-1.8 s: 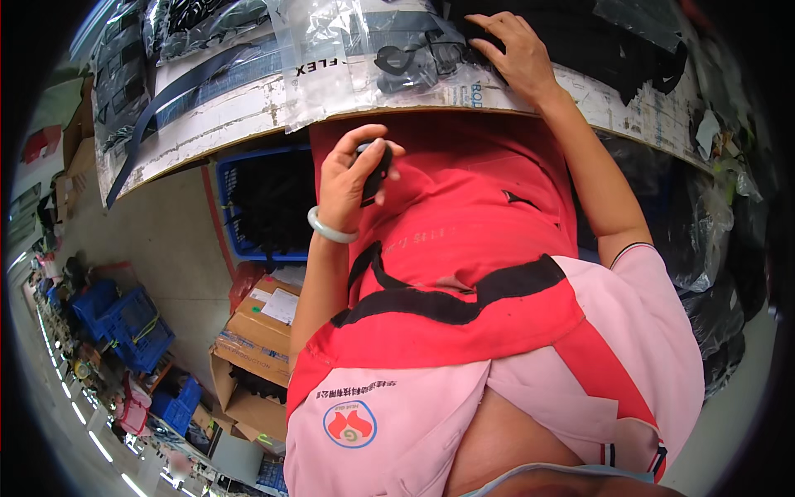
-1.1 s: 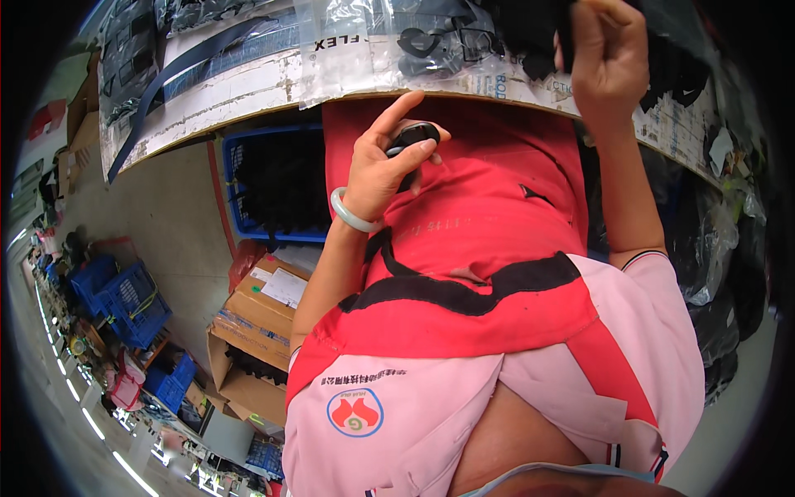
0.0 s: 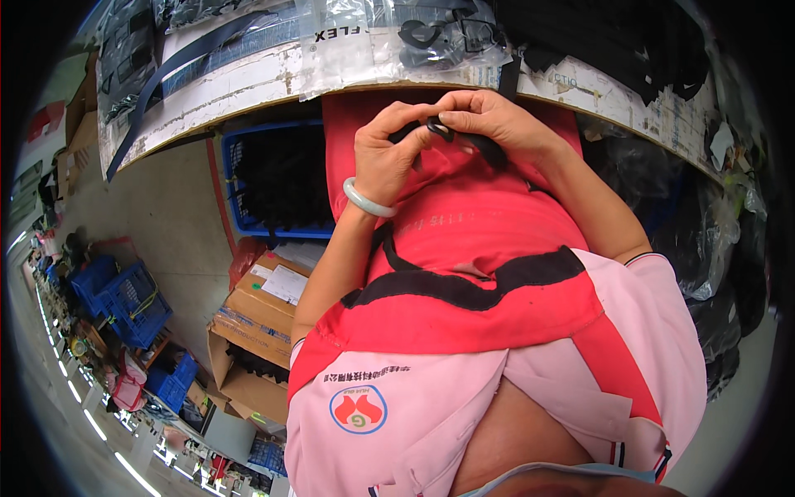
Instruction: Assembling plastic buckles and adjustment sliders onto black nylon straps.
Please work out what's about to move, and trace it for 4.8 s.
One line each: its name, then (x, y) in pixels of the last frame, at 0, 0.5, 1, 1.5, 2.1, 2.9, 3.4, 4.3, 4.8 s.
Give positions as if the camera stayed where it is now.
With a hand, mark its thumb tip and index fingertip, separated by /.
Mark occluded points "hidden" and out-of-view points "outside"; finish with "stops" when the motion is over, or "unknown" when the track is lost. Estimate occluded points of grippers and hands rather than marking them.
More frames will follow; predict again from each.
black nylon strap: (488, 149) (492, 159) (481, 164) (461, 156) (445, 147) (308, 200) hidden hidden hidden
handful of black plastic buckles: (405, 139) (400, 134) (407, 158) (413, 155) (398, 143) (234, 258) (387, 163) (411, 146) (429, 142)
black plastic slider buckle: (439, 128) (434, 105) (431, 114) (430, 111) (436, 123) (263, 231) hidden hidden hidden
black plastic slider buckle: hidden hidden hidden hidden hidden hidden (404, 150) (424, 115) (454, 125)
left hand: (437, 130)/(437, 114) (432, 124)/(426, 117) (416, 117)/(422, 118) (420, 116)/(428, 115) (425, 128)/(426, 120) (247, 243)/(230, 222) (424, 168)/(408, 117) (429, 126)/(432, 126) (456, 135)/(458, 136)
right hand: (446, 116)/(436, 113) (446, 106)/(447, 120) (444, 107)/(434, 106) (445, 119)/(451, 111) (442, 136)/(459, 144) (406, 125)/(411, 133) (413, 143)/(414, 144) (514, 19)/(514, 12) (498, 37)/(501, 19)

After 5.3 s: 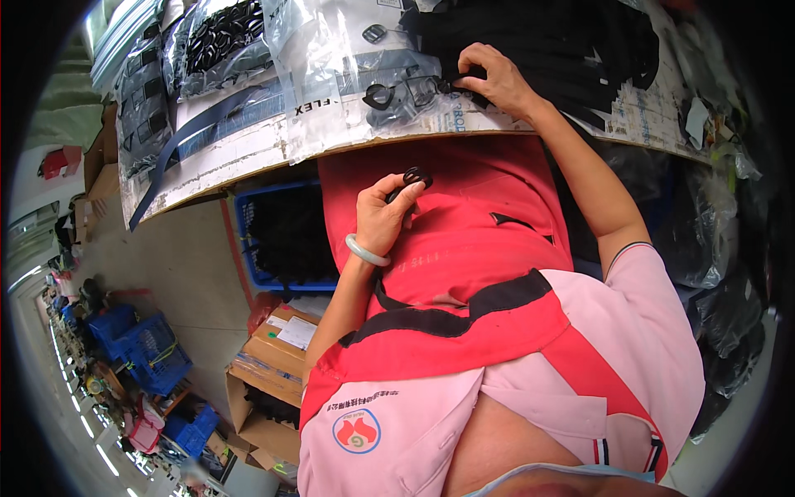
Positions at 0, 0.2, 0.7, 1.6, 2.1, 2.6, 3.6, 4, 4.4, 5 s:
black nylon strap: (475, 84) (489, 65) (470, 195) (420, 177) (420, 187) (329, 199) hidden hidden hidden hidden
black nylon strap: hidden hidden hidden hidden hidden hidden hidden hidden (479, 95) (567, 61)
handful of black plastic buckles: (397, 196) (397, 199) (396, 187) (398, 205) (397, 205) (256, 294) (381, 218) (391, 213) (402, 207) (406, 211)
black plastic slider buckle: hidden hidden hidden hidden hidden hidden (388, 182) (395, 173) (409, 167) (415, 172)
left hand: (419, 186)/(422, 186) (416, 182)/(419, 184) (414, 177)/(412, 168) (396, 173)/(406, 170) (401, 181)/(404, 173) (247, 267)/(252, 257) (386, 191)/(392, 184) (391, 176)/(401, 181) (399, 172)/(414, 176) (409, 177)/(421, 179)
right hand: (461, 82)/(465, 70) (477, 56)/(475, 46) (429, 165)/(433, 177) (417, 177)/(419, 171) (418, 171)/(427, 181) (400, 179)/(405, 184) (423, 157)/(428, 160) (468, 59)/(470, 49) (465, 80)/(467, 76) (533, 33)/(539, 33)

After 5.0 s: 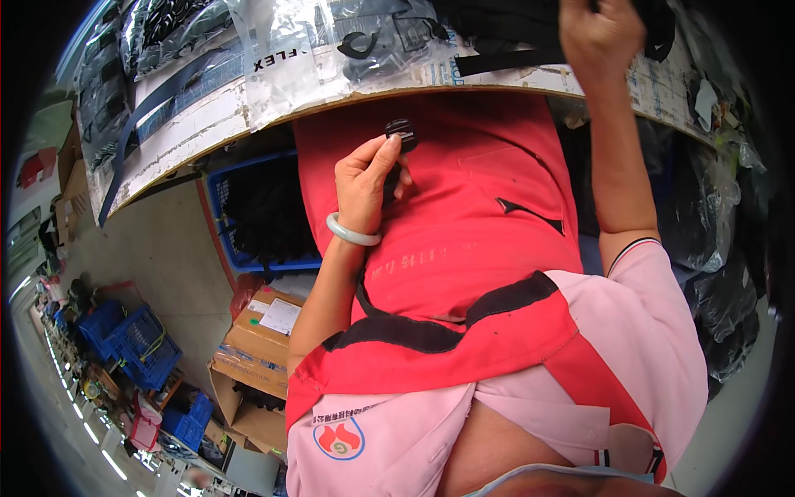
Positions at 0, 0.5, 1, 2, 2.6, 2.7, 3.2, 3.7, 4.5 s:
black nylon strap: (593, 6) (468, 171) (458, 180) (418, 159) (311, 231) (284, 223) hidden hidden hidden
black nylon strap: (534, 58) (534, 58) (534, 58) (534, 58) (534, 58) (487, 73) (439, 179) (439, 189) (452, 185)
handful of black plastic buckles: (391, 181) (371, 162) (364, 166) (363, 168) (235, 294) (241, 277) (359, 183) (380, 179) (388, 224)
black plastic slider buckle: (400, 134) (390, 122) (391, 137) (397, 136) (262, 267) hidden hidden hidden hidden
left hand: (394, 141)/(407, 143) (390, 140)/(397, 131) (387, 148)/(386, 136) (391, 148)/(391, 133) (216, 267)/(222, 251) (220, 261)/(226, 246) (372, 173)/(374, 150) (401, 185)/(393, 153) (398, 192)/(423, 191)
right hand: outside (416, 127)/(420, 136) (400, 130)/(394, 131) (407, 132)/(412, 127) (459, 93)/(461, 68) (473, 68)/(469, 50) (412, 156)/(410, 147) (398, 168)/(396, 165) (403, 181)/(398, 176)

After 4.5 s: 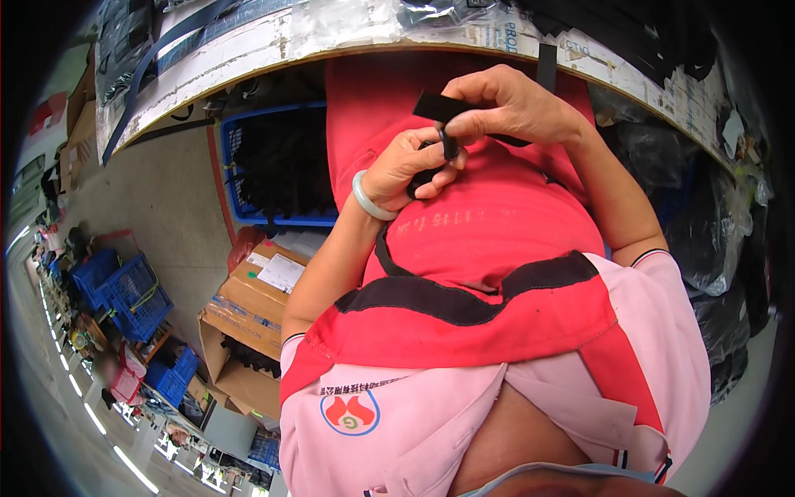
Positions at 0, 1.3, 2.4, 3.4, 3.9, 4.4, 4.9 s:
black nylon strap: (512, 138) (496, 135) (491, 143) (446, 125) (447, 127) (437, 114) (452, 132)
handful of black plastic buckles: (425, 174) (393, 121) (411, 150) (396, 119) (398, 120) (393, 120) (401, 123)
black plastic slider buckle: (446, 142) (425, 88) (424, 106) (435, 94) (432, 97) (427, 110) (437, 101)
left hand: (443, 141)/(466, 147) (422, 104)/(423, 97) (414, 104)/(430, 105) (428, 99)/(429, 90) (429, 105)/(429, 94) (421, 101)/(426, 92) (429, 105)/(431, 96)
right hand: (453, 129)/(446, 125) (451, 89)/(454, 106) (438, 106)/(435, 96) (445, 101)/(452, 90) (442, 96)/(446, 90) (448, 126)/(447, 130) (446, 111)/(461, 127)

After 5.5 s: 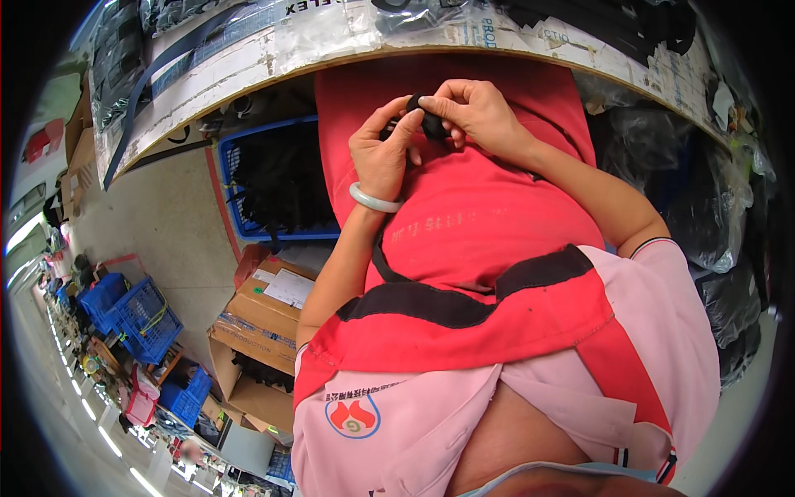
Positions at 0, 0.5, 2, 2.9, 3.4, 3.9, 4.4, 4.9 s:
black nylon strap: (432, 125) (409, 145) hidden hidden hidden hidden hidden hidden
black nylon strap: hidden hidden (480, 147) (484, 146) (434, 121) (415, 129) hidden hidden
black nylon strap: hidden hidden hidden hidden hidden hidden (519, 9) outside
black plastic slider buckle: (417, 106) (379, 168) hidden hidden hidden hidden hidden hidden
black plastic slider buckle: hidden hidden (402, 93) (405, 110) (407, 94) (406, 138) hidden hidden
black plastic slider buckle: hidden hidden hidden (383, 161) (334, 180) (299, 195) (274, 206) (385, 107)
left hand: (414, 113)/(413, 102) (366, 167)/(376, 167) (414, 109)/(419, 99) (388, 109)/(407, 103) (395, 98)/(400, 90) (394, 129)/(406, 125) (265, 196)/(265, 183) (370, 104)/(385, 106)
right hand: (427, 101)/(435, 116) (427, 90)/(430, 100) (424, 89)/(425, 94) (418, 104)/(414, 103) (437, 116)/(453, 125) (425, 96)/(429, 106) (514, 1)/outside outside

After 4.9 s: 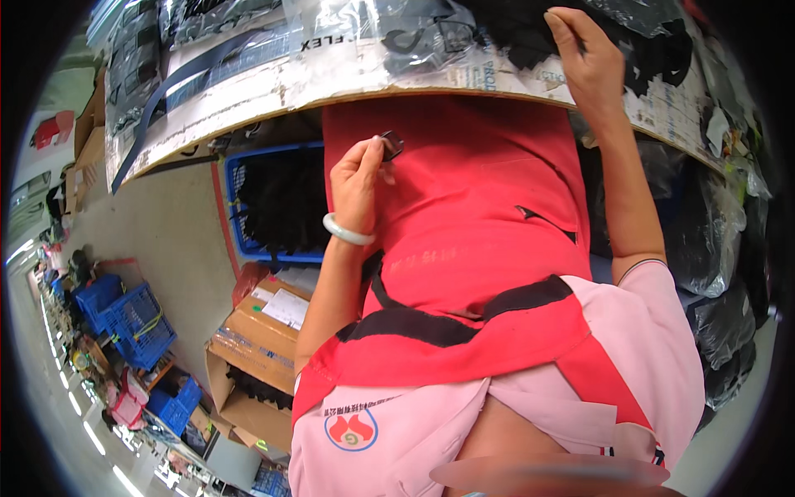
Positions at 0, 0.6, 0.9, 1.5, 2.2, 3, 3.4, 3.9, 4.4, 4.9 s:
black nylon strap: (565, 37) (475, 177) (478, 183) (473, 181) (474, 180) (426, 165) (312, 205) hidden hidden hidden
black plastic slider buckle: (390, 145) (423, 165) (403, 138) (399, 127) (409, 139) (418, 148) (284, 241) hidden hidden hidden
clear printed Duraflex plastic bag: (383, 25) (383, 25) (383, 25) (383, 25) (383, 25) (383, 25) (383, 25) outside outside outside
small pile of black buckles: (420, 46) (420, 46) (420, 46) (420, 46) (420, 46) (420, 46) (420, 46) (401, 17) outside outside
left hand: (376, 141)/(390, 144) (409, 158)/(413, 146) (403, 147)/(411, 140) (404, 141)/(399, 127) (395, 150)/(407, 138) (407, 154)/(409, 140) (271, 233)/(265, 214) (321, 70)/(322, 51) (368, 46)/(369, 22) (427, 6)/outside
right hand: (549, 22)/(550, 18) (429, 136)/(429, 142) (424, 144)/(426, 152) (424, 128)/(421, 140) (420, 133)/(412, 136) (424, 135)/(425, 144) (444, 107)/(445, 97) (452, 24)/(442, 3) (463, 67)/(460, 46) (456, 75)/(454, 54)

